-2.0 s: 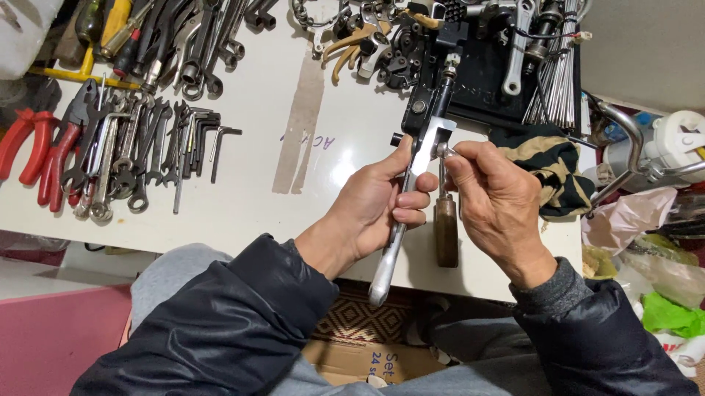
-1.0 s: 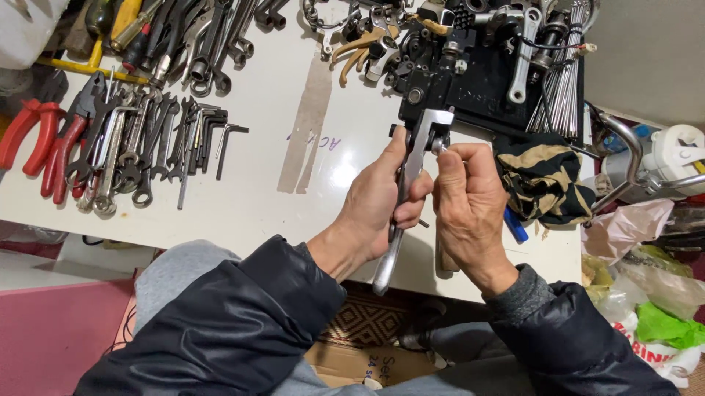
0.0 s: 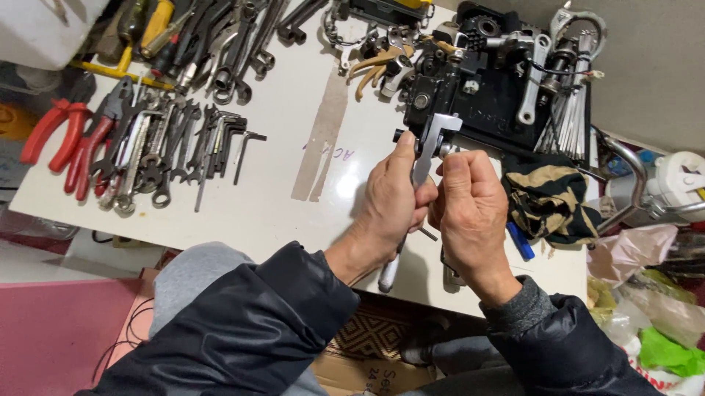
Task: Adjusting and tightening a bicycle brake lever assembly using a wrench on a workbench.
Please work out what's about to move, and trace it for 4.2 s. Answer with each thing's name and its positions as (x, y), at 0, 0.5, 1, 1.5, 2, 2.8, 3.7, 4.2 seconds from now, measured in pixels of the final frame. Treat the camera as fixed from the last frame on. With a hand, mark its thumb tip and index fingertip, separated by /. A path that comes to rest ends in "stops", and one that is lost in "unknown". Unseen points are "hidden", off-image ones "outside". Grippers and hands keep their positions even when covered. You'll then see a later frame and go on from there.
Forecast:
black and silver brake lever assembly: (426, 157) (415, 152) (425, 152) (432, 172) (459, 191) (464, 189) (464, 184) (447, 168)
silver offset ring wrench: (447, 156) (438, 155) (452, 165) (469, 221) (485, 234) (485, 237) (477, 237) (488, 238)
left hand: (409, 135)/(425, 177) (391, 124)/(423, 182) (402, 129)/(425, 183) (461, 170)/(451, 205) (454, 179)/(451, 222) (437, 196)/(447, 188) (452, 211)/(447, 177) (452, 191)/(448, 165)
right hand: (457, 157)/(443, 172) (444, 157)/(430, 173) (440, 157)/(434, 174) (464, 141)/(451, 167) (470, 153)/(479, 172) (473, 148)/(474, 160) (473, 148)/(476, 162) (518, 142)/(486, 151)

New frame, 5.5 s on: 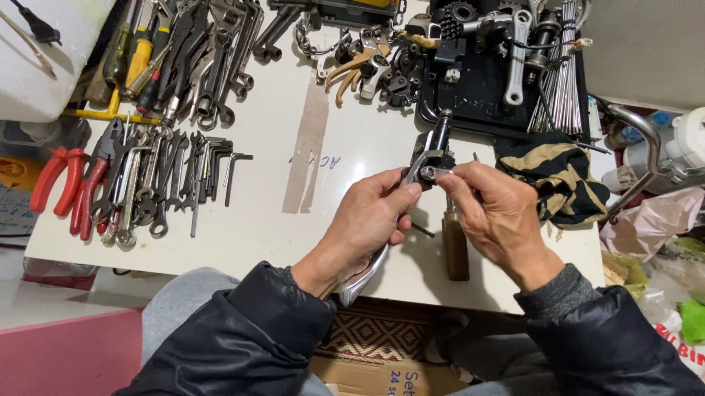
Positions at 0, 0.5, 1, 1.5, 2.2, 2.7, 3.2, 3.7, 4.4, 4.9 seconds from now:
black and silver brake lever assembly: (416, 172) (421, 169) (422, 170) (432, 165) (426, 165) (420, 158) (397, 164) (409, 167) (427, 173) (452, 187)
silver offset ring wrench: (443, 174) (448, 173) (449, 177) (465, 198) (453, 181) (447, 171) (444, 199) (493, 213) (504, 248) (504, 248)
left hand: (418, 187)/(418, 179) (419, 186)/(426, 184) (420, 183)/(424, 199) (430, 191)/(435, 199) (419, 188)/(426, 190) (421, 179)/(423, 185) (400, 182)/(397, 168) (400, 167)/(407, 172) (414, 177)/(421, 174) (438, 200)/(442, 184)
right hand: (442, 172)/(444, 186) (447, 175)/(452, 190) (444, 178)/(452, 199) (465, 176)/(464, 204) (463, 170)/(453, 208) (460, 157)/(450, 205) (436, 180)/(444, 210) (483, 187)/(486, 191) (456, 150)/(446, 152) (458, 165)/(458, 157)

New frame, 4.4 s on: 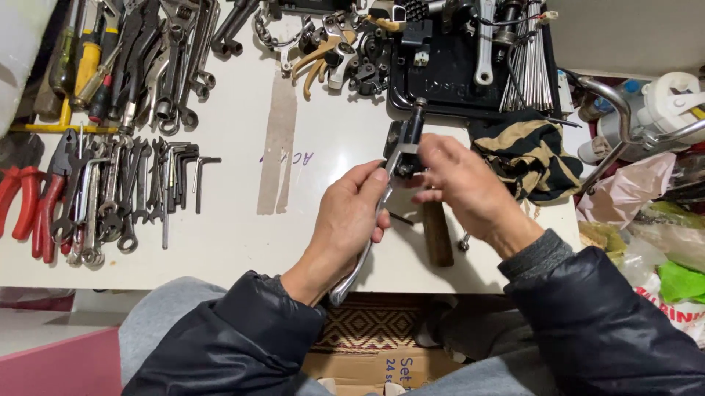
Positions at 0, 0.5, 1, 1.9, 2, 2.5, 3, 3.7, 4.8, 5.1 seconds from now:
black and silver brake lever assembly: (397, 163) (425, 175) (506, 158) (521, 138) (519, 133) (487, 163) (488, 149) (448, 142) (483, 58) (480, 35)
left hand: (383, 168)/(392, 163) (409, 189)/(414, 173) (439, 192)/(439, 173) (494, 163)/(502, 179) (484, 166)/(487, 190) (441, 196)/(428, 222) (443, 186)/(419, 214) (422, 179)/(421, 184) (420, 168)/(410, 148) (417, 167)/(414, 153)
right hand: (423, 137)/(415, 139) (426, 153)/(427, 143) (530, 107)/(528, 116) (539, 114)/(527, 97) (541, 110)/(525, 91) (532, 111)/(518, 88) (544, 101)/(527, 76) (509, 98)/(474, 113) (472, 63)/(481, 71) (472, 38)/(487, 47)

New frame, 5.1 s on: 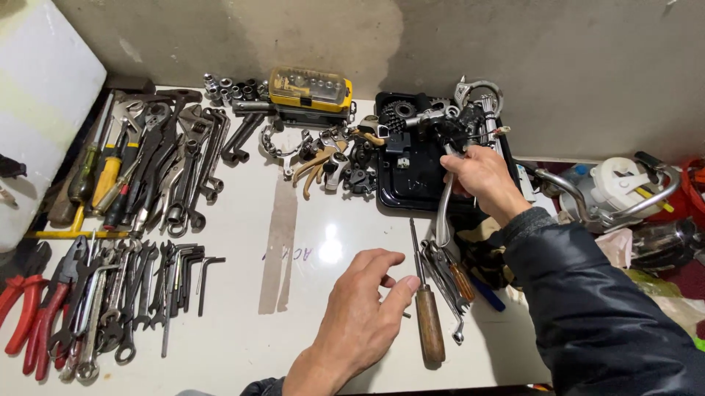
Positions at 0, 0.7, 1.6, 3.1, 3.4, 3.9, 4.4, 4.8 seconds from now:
black and silver brake lever assembly: (451, 160) (406, 134) (443, 128) (400, 125) (395, 114) stops
tan lever with black clamp: (371, 139) (371, 139) (371, 139) (371, 139) (368, 133) (347, 139) (334, 145) (336, 144)
left hand: (411, 279)/(406, 261) (414, 282)/(409, 266) (424, 300)/(416, 282) (421, 318)/(409, 287) (424, 322)/(412, 288) (424, 326)/(412, 292) (423, 333)/(406, 311) (387, 330)/(409, 310)
right hand: (444, 158)/(457, 166) (404, 132)/(421, 133) (436, 126)/(444, 131) (396, 131)/(409, 134) (390, 151)/(373, 130) (355, 140)/(351, 136) (351, 157)/(342, 144) (386, 145)/(399, 167)

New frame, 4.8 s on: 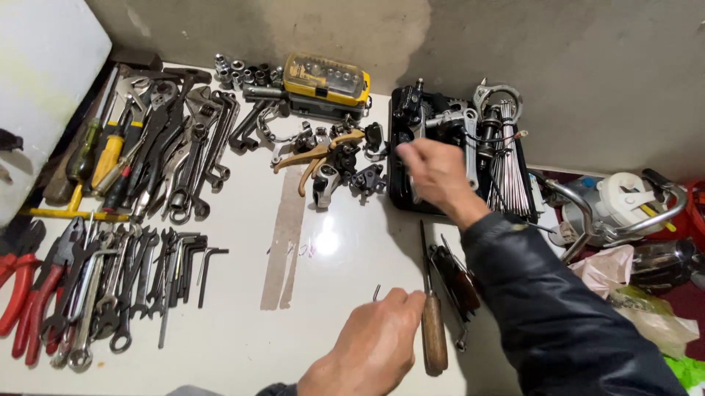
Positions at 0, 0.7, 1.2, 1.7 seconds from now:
black and silver brake lever assembly: (415, 124) (417, 138) (413, 140) (416, 166)
left hand: (392, 337)/(415, 318) (436, 340)/(415, 337) (427, 344)/(417, 325) (391, 267)/(410, 311)
right hand: (403, 146)/(415, 170) (408, 191)/(414, 183) (404, 194)/(409, 182) (452, 255)/(445, 222)

